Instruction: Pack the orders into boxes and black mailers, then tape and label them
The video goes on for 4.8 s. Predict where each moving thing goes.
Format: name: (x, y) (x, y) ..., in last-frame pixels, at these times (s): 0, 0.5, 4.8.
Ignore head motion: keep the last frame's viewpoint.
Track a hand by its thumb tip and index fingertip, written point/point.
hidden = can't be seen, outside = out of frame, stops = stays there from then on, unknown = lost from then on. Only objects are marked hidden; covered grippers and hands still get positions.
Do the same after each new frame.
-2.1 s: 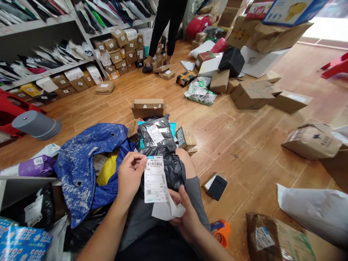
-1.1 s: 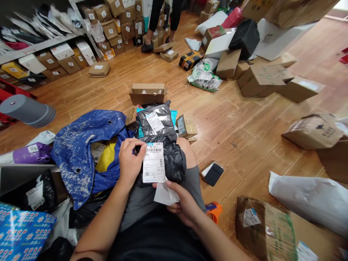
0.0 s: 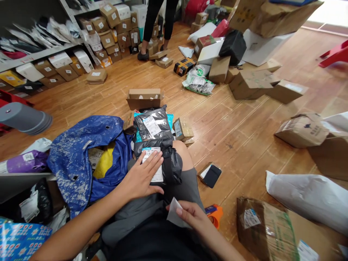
white shipping label: (154, 164) (152, 164) (154, 127)
small black mailer: (162, 164) (158, 166) (155, 123)
white label backing paper: (177, 213) (174, 181) hidden
left hand: (164, 194)/(165, 160) (152, 151)/(150, 137) (97, 160)/(91, 145)
right hand: (175, 208)/(166, 214) (168, 176)/(161, 174) (184, 138)/(180, 137)

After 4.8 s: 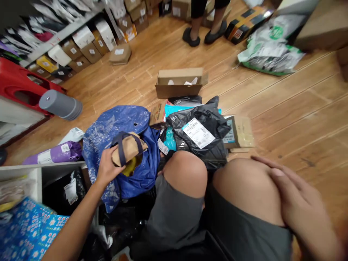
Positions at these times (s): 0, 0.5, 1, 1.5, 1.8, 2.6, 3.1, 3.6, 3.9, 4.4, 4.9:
white and navy tote bag: (129, 151) (85, 159) (285, 258) (235, 250) (212, 220) (205, 192) (205, 188) (214, 192) (212, 191) (220, 195) (220, 196)
brown cardboard shoe box with handwriting: (126, 150) (5, 154) (167, 206) (141, 213) (174, 190) (207, 195) (202, 192) (203, 204) (209, 202) (210, 206) (194, 185)
left hand: (124, 164)/(117, 147) (36, 172)/(38, 152) (147, 227)/(162, 194) outside/(154, 213) (185, 229)/(169, 183) (197, 205)/(200, 192) (202, 204)/(196, 185) (195, 199)/(189, 185) (201, 213)/(204, 186) (195, 200)/(194, 192) (192, 196)/(189, 171)
right hand: (266, 168)/(251, 160) (277, 206)/(267, 175) outside outside/(266, 223) (251, 222)/(248, 197) (220, 198)/(219, 185) (220, 206)/(214, 190) (233, 222)/(229, 227) (236, 227)/(234, 235) (243, 229)/(242, 239) (248, 236)/(249, 250)

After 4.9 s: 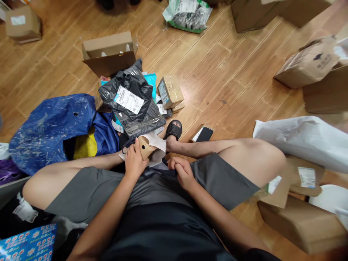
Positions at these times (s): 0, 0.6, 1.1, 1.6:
white and navy tote bag: (154, 147) (169, 151) (144, 177) hidden
brown cardboard shoe box with handwriting: (145, 149) (140, 165) (96, 185) (99, 200)
left hand: (146, 158)/(137, 139) (129, 162)/(117, 143) (12, 219)/(25, 170) (43, 228)/(60, 183)
right hand: (173, 164)/(174, 172) (241, 181)/(237, 198) unknown

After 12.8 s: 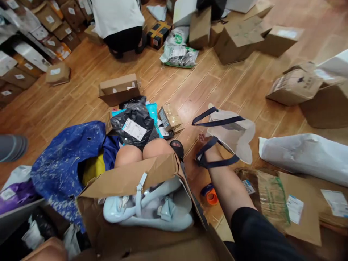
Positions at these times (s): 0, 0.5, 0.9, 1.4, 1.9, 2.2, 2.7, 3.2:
white and navy tote bag: hidden hidden (197, 123) (203, 115) stops
pair of pale blue shoes: hidden hidden (150, 220) (147, 236) (140, 235) (143, 225) (140, 230) (141, 228)
small white and blue label slip: hidden hidden hidden hidden hidden hidden (236, 230) (221, 253)

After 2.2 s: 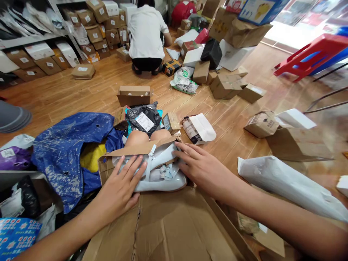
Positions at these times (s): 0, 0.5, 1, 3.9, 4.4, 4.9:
brown cardboard shoe box with handwriting: (155, 197) (153, 200) (156, 200) (167, 84) (163, 68) (141, 74)
small white and blue label slip: hidden (216, 165) (205, 190) (177, 95) (166, 87) (155, 79)
left hand: (141, 190)/(148, 165) (117, 188)/(120, 171) (119, 179)/(121, 164) unknown
right hand: (182, 168)/(180, 172) (213, 151)/(211, 157) (196, 198)/(190, 161) (178, 78)/(175, 84) (174, 62)/(173, 70) (150, 71)/(153, 75)

